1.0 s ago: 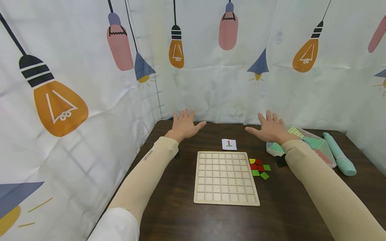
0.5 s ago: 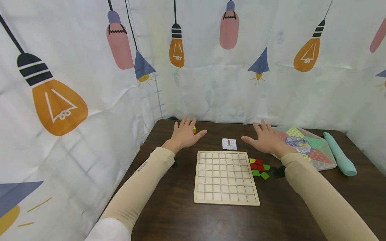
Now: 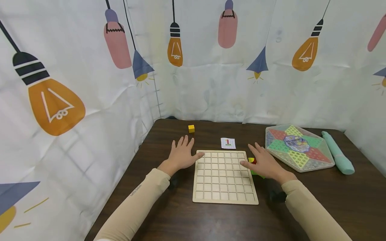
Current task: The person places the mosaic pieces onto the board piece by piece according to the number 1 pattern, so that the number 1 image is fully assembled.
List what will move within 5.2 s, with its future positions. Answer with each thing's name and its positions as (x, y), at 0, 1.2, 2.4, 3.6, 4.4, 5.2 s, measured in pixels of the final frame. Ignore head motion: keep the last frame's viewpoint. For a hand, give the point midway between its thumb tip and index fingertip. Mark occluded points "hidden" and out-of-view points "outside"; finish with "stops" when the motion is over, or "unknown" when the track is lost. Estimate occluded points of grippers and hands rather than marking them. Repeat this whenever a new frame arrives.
yellow quarter-circle mosaic piece: (251, 160) (251, 160) (253, 161) (255, 158) (230, 153) (215, 157)
left hand: (192, 146) (192, 163) (192, 163) unknown
right hand: (242, 154) (245, 161) (249, 162) (250, 159) (225, 154) (208, 158)

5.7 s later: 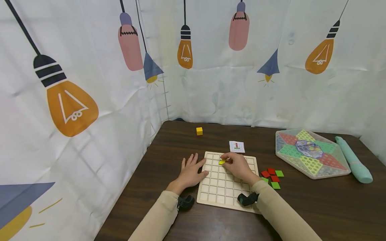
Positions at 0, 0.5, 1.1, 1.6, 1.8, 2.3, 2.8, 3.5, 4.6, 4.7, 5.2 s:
right hand: (216, 163) (217, 163) (219, 161) (217, 162) (217, 162) (220, 161) (236, 159) (271, 162) (269, 171) stops

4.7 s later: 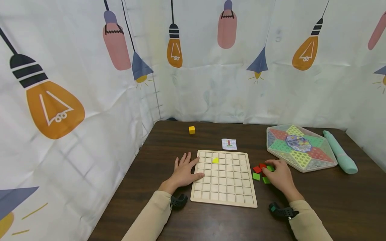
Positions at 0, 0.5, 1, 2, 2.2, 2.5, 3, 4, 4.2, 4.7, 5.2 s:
red square mosaic piece: (263, 165) (263, 165) (261, 164) (257, 160) (252, 161) (243, 161) (228, 159) (224, 161) stops
right hand: (261, 167) (260, 166) (260, 168) (255, 163) (250, 164) (241, 163) (225, 162) (220, 163) stops

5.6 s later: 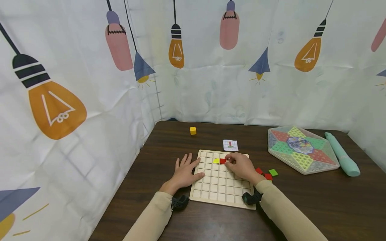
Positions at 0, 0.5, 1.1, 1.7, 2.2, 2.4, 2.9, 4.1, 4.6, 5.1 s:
red square mosaic piece: (259, 171) (259, 171) (259, 171) (259, 171) (258, 171) (257, 169) (257, 168) (245, 166) (235, 166) (225, 165)
right hand: (220, 163) (220, 164) (234, 163) (258, 164) (255, 170) (254, 171) (254, 171) (242, 169) (230, 169) (221, 168)

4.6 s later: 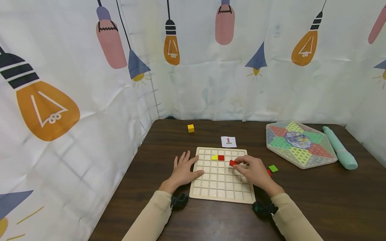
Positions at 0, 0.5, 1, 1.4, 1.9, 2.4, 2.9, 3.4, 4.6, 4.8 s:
red square mosaic piece: (233, 163) (224, 162) stops
right hand: (229, 167) (219, 165) (219, 165) (218, 166) (217, 165) (217, 165) (218, 164) (235, 158) (263, 173) (263, 174)

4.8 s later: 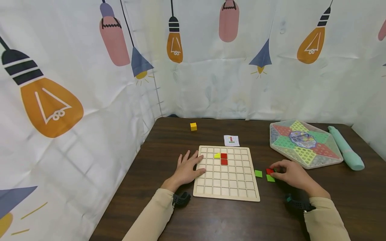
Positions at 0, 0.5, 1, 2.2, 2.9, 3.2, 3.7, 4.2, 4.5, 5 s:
red square mosaic piece: (270, 171) (269, 171) (269, 169) (249, 168) (228, 175) (225, 171) stops
right hand: (267, 173) (267, 172) (266, 172) (246, 172) (223, 179) (220, 174) (221, 171) (220, 171) (220, 171) (224, 165)

